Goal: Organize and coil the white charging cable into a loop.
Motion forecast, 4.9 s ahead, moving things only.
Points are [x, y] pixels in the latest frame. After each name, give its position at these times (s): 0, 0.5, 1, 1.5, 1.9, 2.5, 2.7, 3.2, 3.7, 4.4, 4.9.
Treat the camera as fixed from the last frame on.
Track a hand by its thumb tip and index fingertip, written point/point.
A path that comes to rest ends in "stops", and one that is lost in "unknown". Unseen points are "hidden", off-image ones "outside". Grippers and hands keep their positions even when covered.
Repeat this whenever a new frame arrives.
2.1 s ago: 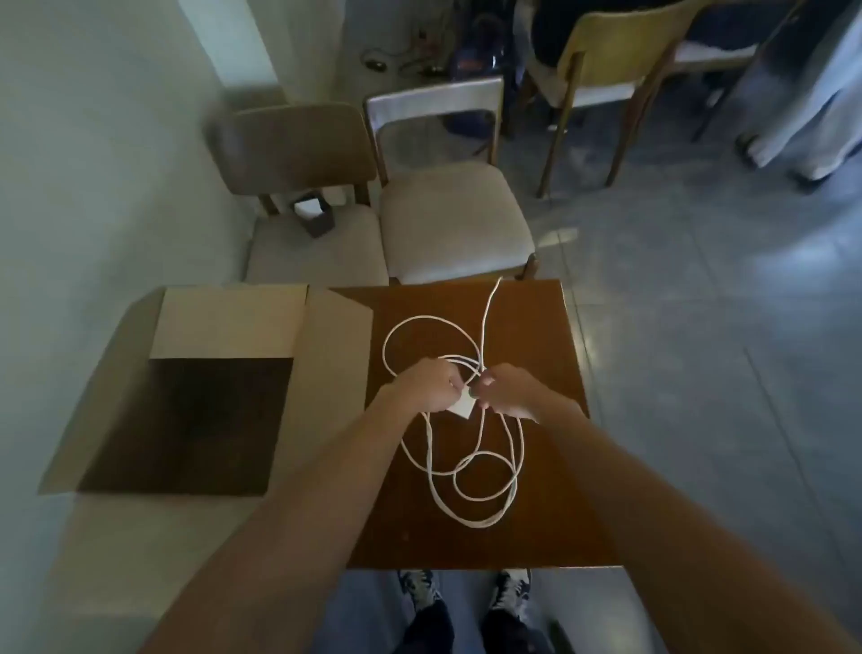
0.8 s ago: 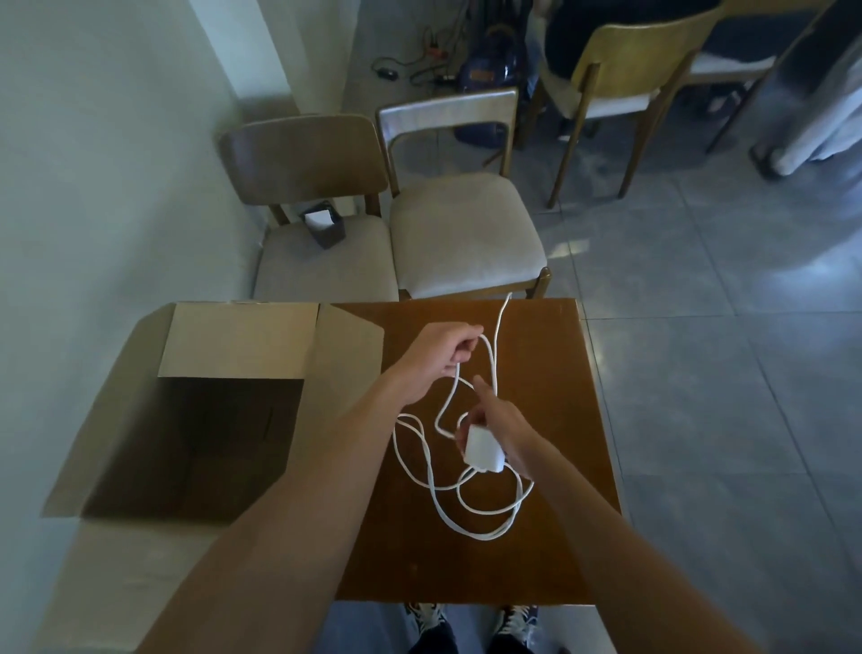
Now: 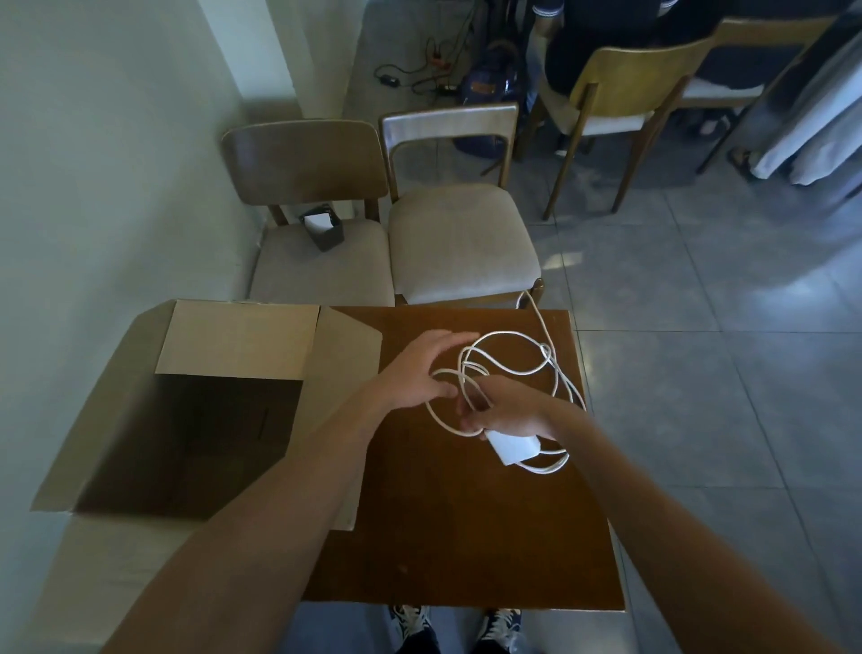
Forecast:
white charging cable with power adapter: [509, 440] [503, 423] [457, 424] [472, 417] [475, 418] [488, 406] [481, 408] [492, 391] [475, 306] [539, 343] [557, 283]
left hand: [459, 391]/[476, 339] [464, 339]/[450, 366] [461, 309]/[496, 325] [423, 362]/[429, 345] [472, 387]/[488, 339] [492, 284]/[490, 314] [515, 289]/[538, 300] [465, 303]/[466, 298] [479, 304]/[479, 263] [578, 131]/[550, 157] [552, 34]/[532, 60]
right hand: [463, 420]/[462, 416] [466, 375]/[488, 385] [430, 377]/[428, 398] [455, 357]/[448, 387] [455, 375]/[464, 413] [482, 348]/[480, 359] [461, 335]/[448, 394] [457, 347]/[458, 354] [488, 317]/[484, 312] [520, 196]/[481, 298] [510, 165]/[501, 208]

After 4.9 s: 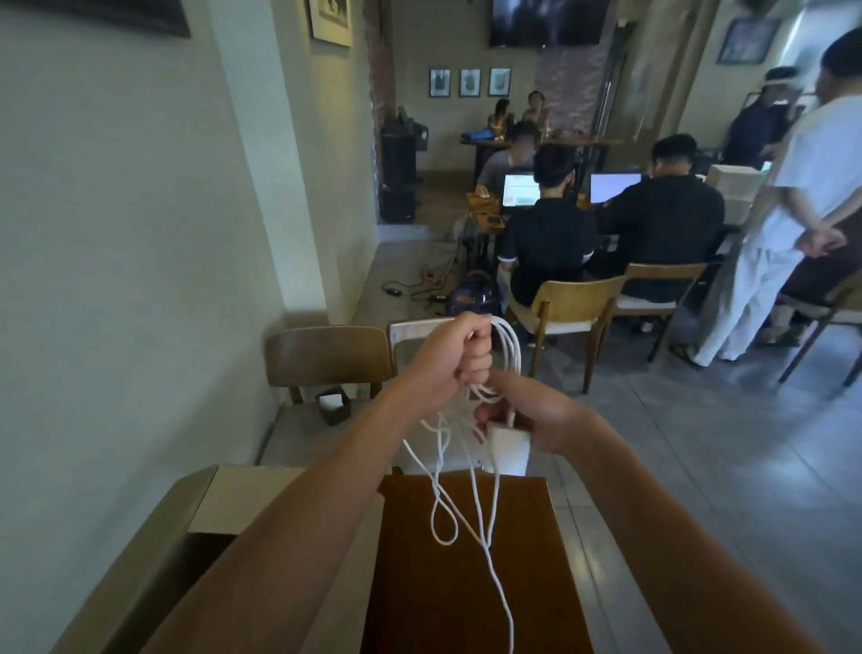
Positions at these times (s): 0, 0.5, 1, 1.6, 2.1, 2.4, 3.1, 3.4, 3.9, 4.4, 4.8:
white charging cable with power adapter: [501, 440] [499, 396] [502, 363] [506, 368] [523, 355] [541, 337] [521, 363] [512, 369] [504, 411] [480, 372] [459, 312]
left hand: [484, 322]/[474, 337] [501, 318]/[500, 316] [484, 334]/[465, 322] [462, 314]/[452, 343] [502, 319]/[502, 315] [516, 366]/[501, 365] [505, 322]/[506, 343] [518, 347]/[519, 355] [486, 307]/[485, 335] [450, 291]/[455, 304] [428, 216]/[441, 231]
right hand: [471, 375]/[467, 397] [476, 345]/[473, 362] [493, 339]/[492, 317] [496, 339]/[493, 361] [515, 321]/[530, 331] [586, 303]/[559, 299] [547, 321]/[537, 315] [524, 323]/[526, 297] [487, 351]/[492, 336] [473, 396]/[477, 376] [480, 451]/[481, 451]

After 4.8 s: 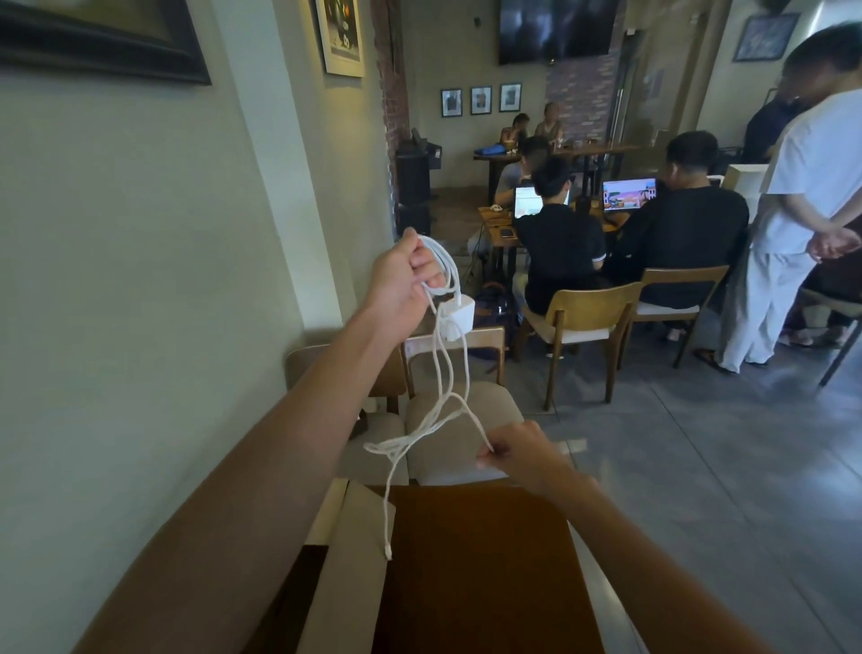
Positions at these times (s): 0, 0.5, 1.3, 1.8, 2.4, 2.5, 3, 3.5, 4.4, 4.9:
white charging cable with power adapter: [451, 324] [443, 277] [453, 332] [455, 310] [436, 307] [439, 311] [459, 290] [444, 318] [469, 441] [454, 447]
left hand: [416, 236]/[427, 249] [400, 162]/[413, 183] [434, 248]/[444, 266] [422, 203]/[433, 223] [406, 197]/[414, 219] [409, 206]/[419, 227] [419, 177]/[430, 193] [418, 203]/[424, 222] [484, 299]/[474, 324] [454, 330]/[452, 353]
right hand: [480, 458]/[482, 457] [474, 467]/[474, 465] [431, 369]/[438, 364] [470, 382]/[464, 405] [479, 397]/[481, 375] [482, 371]/[476, 356] [455, 392]/[434, 405] [472, 473]/[471, 495] [453, 342]/[430, 399] [439, 391]/[443, 392]

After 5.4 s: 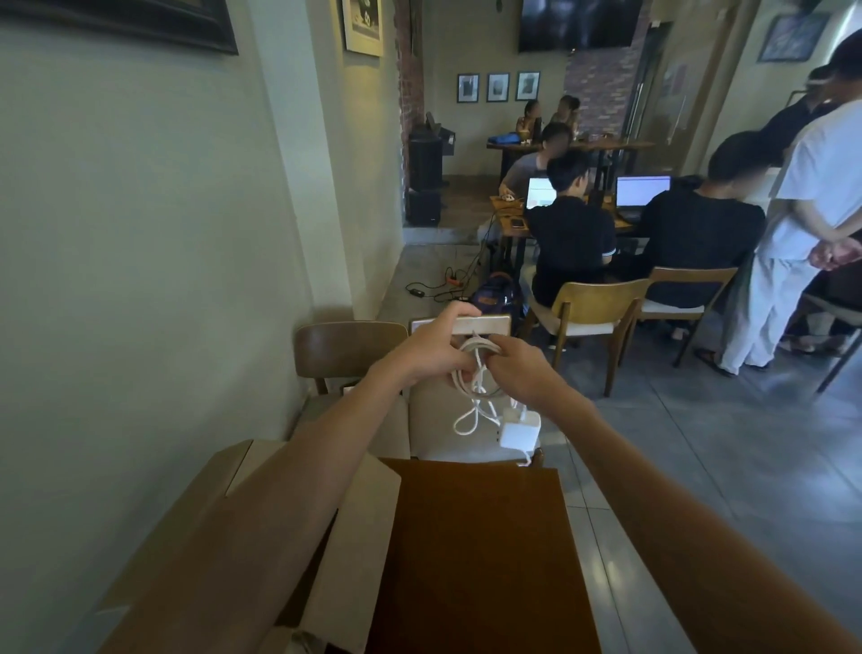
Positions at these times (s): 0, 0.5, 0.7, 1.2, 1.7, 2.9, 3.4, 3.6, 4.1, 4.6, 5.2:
white charging cable with power adapter: [485, 388] [492, 351] [493, 368] [478, 424] [486, 381] [502, 377] [501, 367] [504, 363] [506, 357] [506, 335] [503, 349]
left hand: [474, 367]/[479, 320] [491, 323]/[492, 331] [506, 349]/[494, 351] [488, 340]/[483, 341] [480, 376]/[479, 315] [493, 337]/[497, 343] [470, 314]/[485, 323] [449, 337]/[457, 358] [509, 361]/[512, 329] [470, 367]/[474, 354] [487, 320]/[497, 310]
right hand: [487, 351]/[472, 349] [506, 330]/[523, 326] [502, 361]/[492, 389] [471, 367]/[457, 378] [497, 369]/[490, 366] [481, 329]/[498, 359] [495, 308]/[470, 334] [495, 301]/[467, 314] [487, 295]/[487, 324] [508, 284]/[531, 314] [506, 304]/[532, 332]

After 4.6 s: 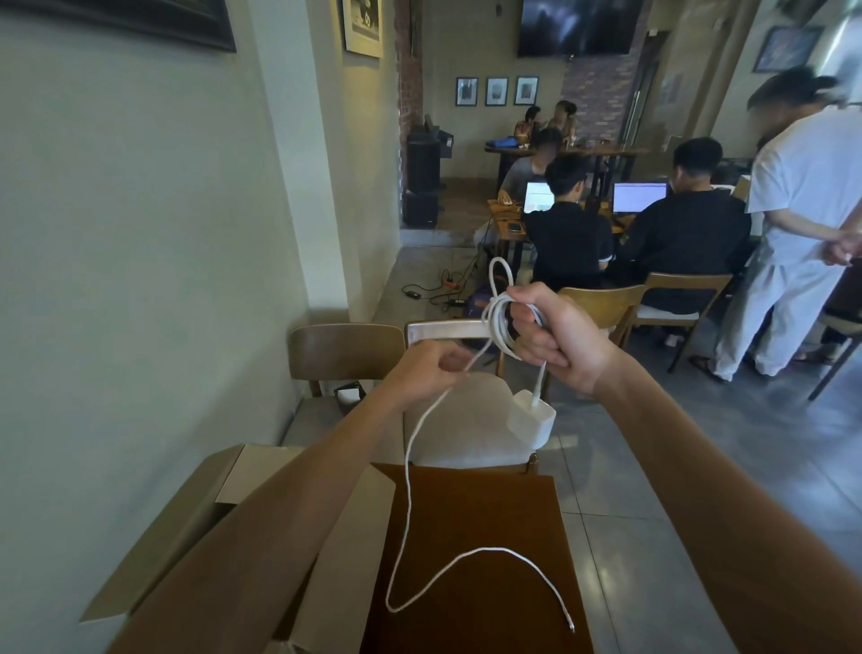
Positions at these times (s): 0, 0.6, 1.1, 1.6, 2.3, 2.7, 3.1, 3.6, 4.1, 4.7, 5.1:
white charging cable with power adapter: [506, 344] [503, 358] [514, 368] [524, 379] [538, 387] [541, 387] [550, 399] [540, 416] [532, 403] [542, 386] [519, 395]
left hand: [469, 376]/[473, 362] [487, 328]/[497, 318] [490, 310]/[498, 315] [486, 317]/[492, 324] [460, 333]/[466, 320] [469, 373]/[493, 376] [501, 343]/[486, 353] [448, 270]/[479, 269] [471, 291]/[475, 312] [464, 342]/[441, 386] [457, 293]/[469, 314]
right hand: [510, 292]/[533, 324] [507, 313]/[534, 343] [511, 326]/[541, 352] [509, 333]/[530, 357] [529, 333]/[536, 362] [529, 327]/[532, 361] [533, 340]/[537, 371] [513, 377]/[528, 401] [498, 375]/[514, 399] [531, 339]/[534, 365] [506, 361]/[523, 388]

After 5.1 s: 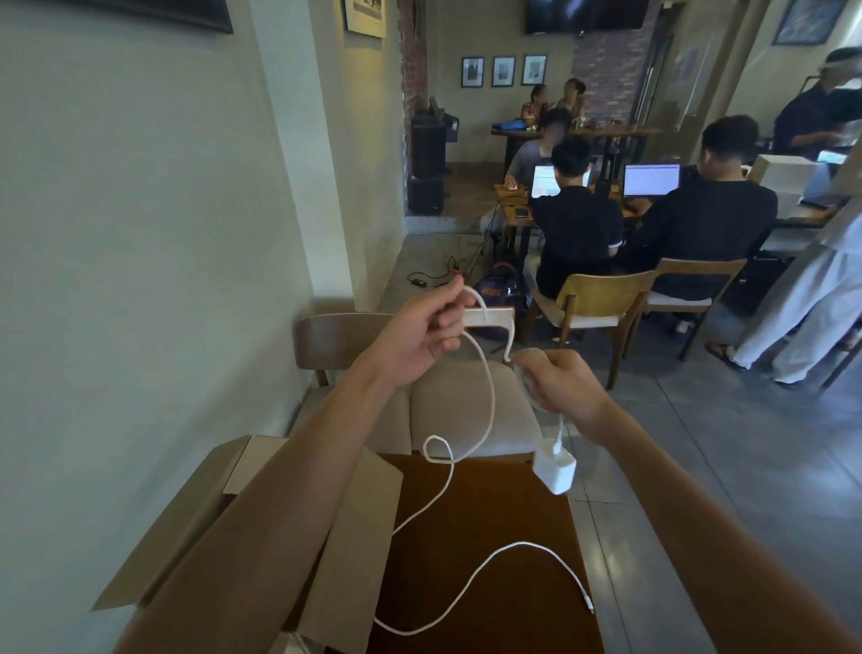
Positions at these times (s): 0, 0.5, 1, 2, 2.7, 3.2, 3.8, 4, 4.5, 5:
white charging cable with power adapter: [528, 388] [526, 375] [529, 367] [516, 335] [519, 352] [565, 338] [522, 313] [520, 354] [537, 308] [517, 312]
left hand: [462, 283]/[475, 305] [477, 344]/[487, 333] [526, 374]/[527, 356] [508, 354]/[516, 358] [470, 339]/[478, 335] [459, 335]/[462, 366] [488, 347]/[490, 365] [483, 311]/[483, 329] [481, 338]/[486, 359] [496, 343]/[496, 354]
right hand: [514, 352]/[531, 381] [522, 333]/[543, 354] [527, 330]/[564, 352] [505, 309]/[482, 291] [492, 359]/[508, 380] [588, 275]/[560, 275] [491, 314]/[492, 335] [502, 300]/[484, 343] [536, 265]/[506, 253] [492, 310]/[497, 340]

